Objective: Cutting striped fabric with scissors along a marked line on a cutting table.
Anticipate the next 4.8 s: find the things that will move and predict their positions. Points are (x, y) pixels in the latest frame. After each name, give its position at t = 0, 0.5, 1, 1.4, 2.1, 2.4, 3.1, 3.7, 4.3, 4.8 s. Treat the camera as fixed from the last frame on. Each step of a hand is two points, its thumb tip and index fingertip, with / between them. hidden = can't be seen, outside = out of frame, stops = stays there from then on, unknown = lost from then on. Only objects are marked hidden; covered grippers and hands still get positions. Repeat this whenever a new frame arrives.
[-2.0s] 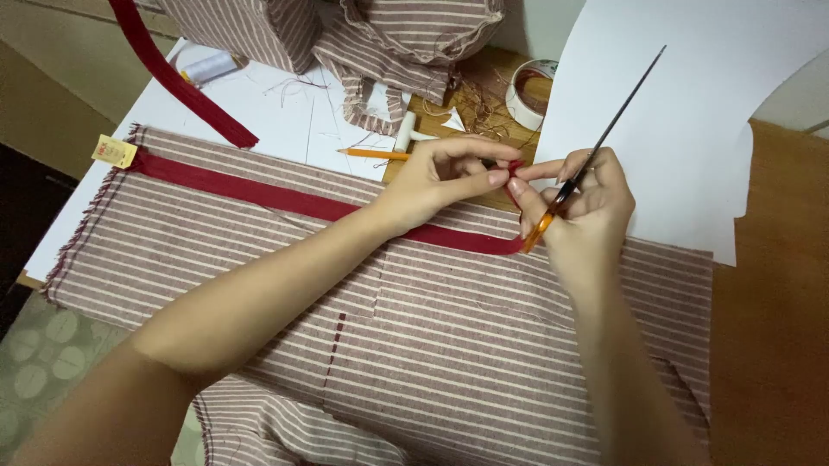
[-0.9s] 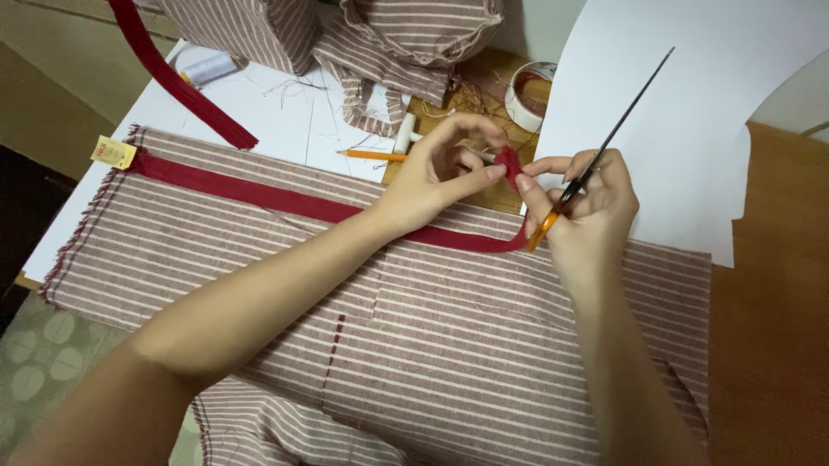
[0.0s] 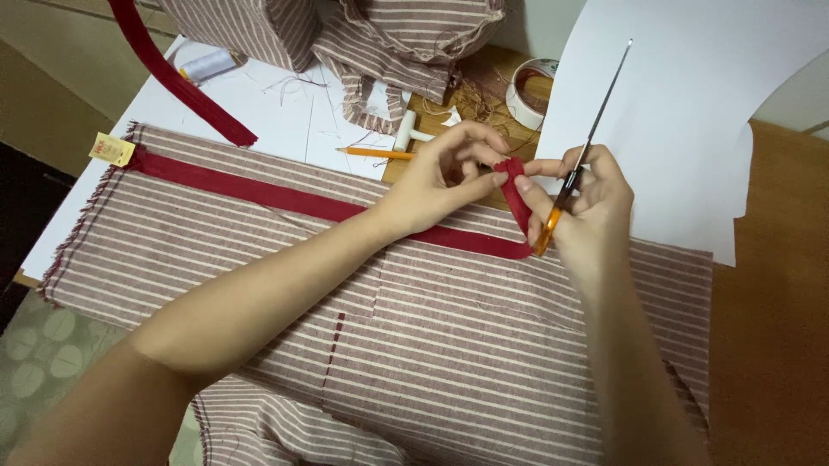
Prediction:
orange-handled scissors: (576, 168) (577, 167) (586, 164) (590, 163) (585, 164) (580, 165) (569, 166) (598, 168) (585, 164) (585, 164)
left hand: (504, 178)/(507, 142) (505, 182)/(510, 141) (506, 181)/(513, 152) (505, 181)/(511, 148) (507, 178)/(511, 142) (504, 174)/(508, 138) (493, 160)/(502, 140) (500, 160)/(507, 115) (506, 179)/(511, 137) (509, 179)/(516, 156)
right hand: (523, 179)/(562, 172) (522, 180)/(560, 174) (530, 177)/(567, 171) (533, 173)/(571, 169) (524, 180)/(565, 174) (519, 184)/(562, 176) (495, 197)/(550, 182) (534, 175)/(579, 173) (525, 175)/(564, 173) (521, 175)/(563, 173)

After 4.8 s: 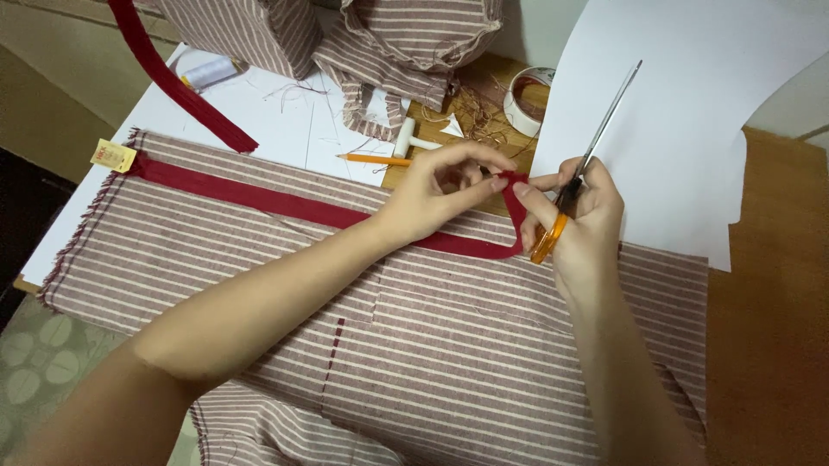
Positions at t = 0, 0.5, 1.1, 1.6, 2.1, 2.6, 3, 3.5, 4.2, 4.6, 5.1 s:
orange-handled scissors: (580, 171) (583, 170) (580, 170) (584, 170) (584, 168) (581, 166) (581, 166) (580, 168) (562, 170) (548, 173) (561, 168)
left hand: (506, 185)/(513, 163) (498, 182)/(511, 180) (510, 189)/(519, 173) (515, 195)/(523, 170) (514, 193)/(520, 163) (511, 187)/(516, 153) (507, 188)/(513, 156) (508, 192)/(506, 168) (497, 186)/(493, 178) (493, 183)/(487, 178) (504, 190)/(509, 182)
right hand: (518, 182)/(559, 180) (524, 180)/(563, 179) (522, 182)/(561, 180) (526, 182)/(561, 179) (528, 178)/(562, 178) (530, 177)/(560, 178) (526, 178)/(557, 176) (533, 169)/(556, 174) (521, 181)/(531, 171) (504, 190)/(518, 171) (520, 188)/(533, 167)

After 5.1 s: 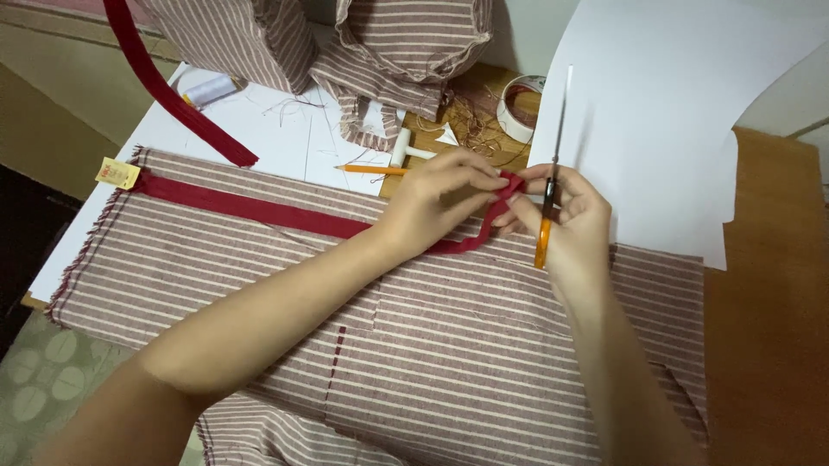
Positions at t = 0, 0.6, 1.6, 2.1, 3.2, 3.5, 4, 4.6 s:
orange-handled scissors: (552, 175) (553, 174) (542, 168) (547, 307) (540, 311) (543, 311) (556, 324) outside
red zipper with yellow tag: (350, 229) (348, 229) (334, 226) (324, 227) (314, 229) (305, 227) (306, 226) (372, 243)
left hand: (497, 198)/(500, 189) (503, 201)/(514, 170) (464, 151)/(472, 133) (464, 156)/(475, 147) (458, 152)/(473, 165) (400, 118)/(474, 144) (416, 138)/(498, 155) (514, 268)/(542, 210)
right hand: (512, 195)/(524, 174) (513, 199)/(524, 175) (526, 233)/(539, 164) (567, 351)/(548, 300) (562, 366)/(553, 307) (575, 363)/(565, 306) (580, 363)/(579, 334) outside

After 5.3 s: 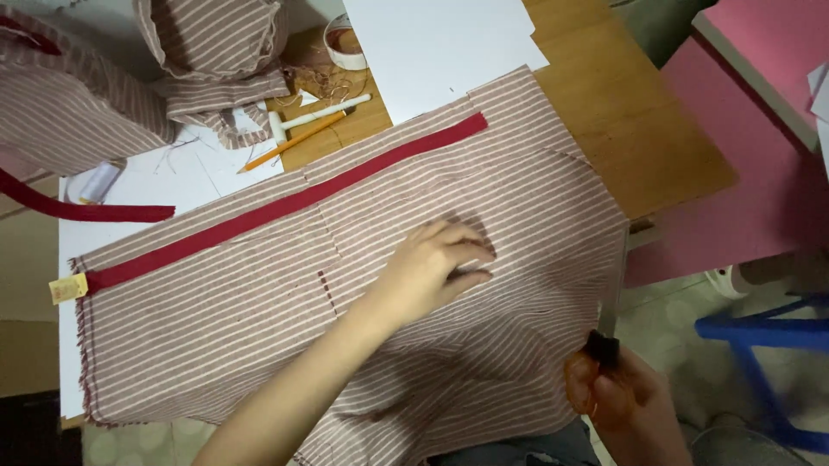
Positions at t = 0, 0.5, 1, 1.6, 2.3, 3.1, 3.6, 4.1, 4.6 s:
orange-handled scissors: (605, 326) (598, 325) (588, 321) (524, 318) (529, 329) (502, 333) (530, 319) (546, 322) (551, 319)
left hand: (490, 286)/(493, 265) (487, 270)/(482, 257) (440, 273)/(439, 252) (392, 277)/(375, 228) (392, 278)/(377, 231) stops
right hand: (599, 367)/(578, 382) (589, 377)/(577, 331) (578, 360)/(561, 339) (551, 328)/(503, 314) (516, 376)/(523, 327) (497, 386)/(509, 336) (523, 363)/(523, 337) (531, 368)/(555, 321) (538, 363)/(551, 328)

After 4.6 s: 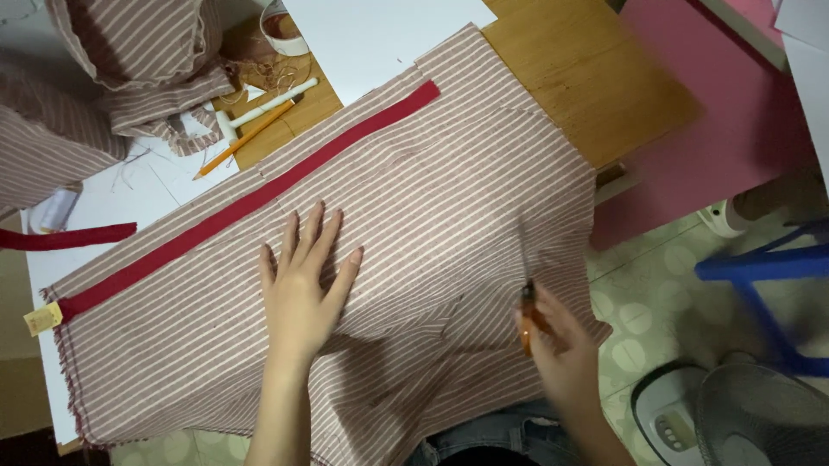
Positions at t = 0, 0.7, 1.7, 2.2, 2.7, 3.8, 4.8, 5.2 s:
orange-handled scissors: (527, 278) (541, 247) (520, 256) (485, 267) (382, 318) (330, 305) (330, 297) (333, 297)
left hand: (357, 257)/(340, 212) (359, 254)/(340, 211) (359, 257)/(339, 212) (247, 269)/(247, 252) (197, 278)/(201, 253) (286, 249)/(287, 245) (272, 250)/(272, 246) (272, 251)/(269, 247)
right hand: (519, 325)/(529, 287) (545, 286)/(528, 273) (520, 311)/(526, 271) (499, 306)/(478, 295) (400, 369)/(382, 348) (351, 341)/(337, 333) (348, 334)/(337, 323) (348, 342)/(344, 304)

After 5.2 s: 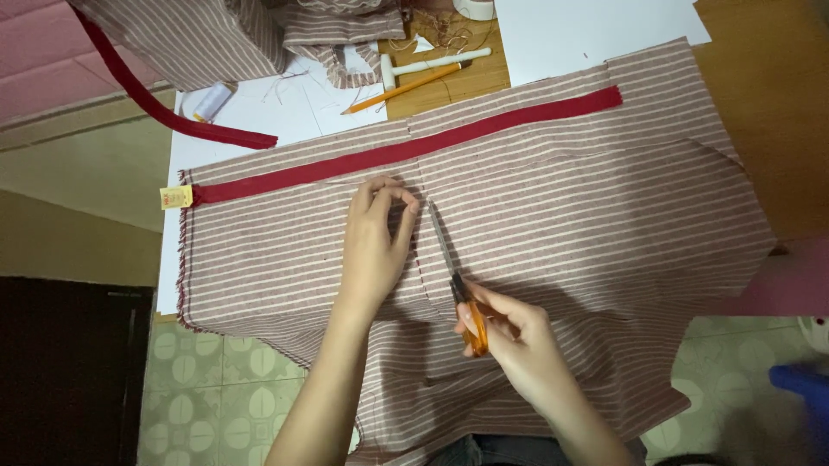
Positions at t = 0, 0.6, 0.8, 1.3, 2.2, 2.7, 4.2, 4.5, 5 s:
orange-handled scissors: (455, 272) (457, 271) (457, 271) (458, 271) (456, 327) (473, 297) (463, 275) stops
left hand: (416, 206)/(412, 201) (417, 206)/(413, 201) (417, 206)/(413, 201) (415, 206)/(413, 202) (383, 194)/(395, 189) (416, 216)/(416, 193) stops
right hand: (462, 321)/(459, 282) (465, 318)/(462, 279) (467, 317)/(463, 279) (470, 319)/(466, 279) (480, 379)/(468, 323) (499, 343)/(481, 306) (477, 319)/(469, 279) (473, 320)/(471, 280) (479, 326)/(475, 280)

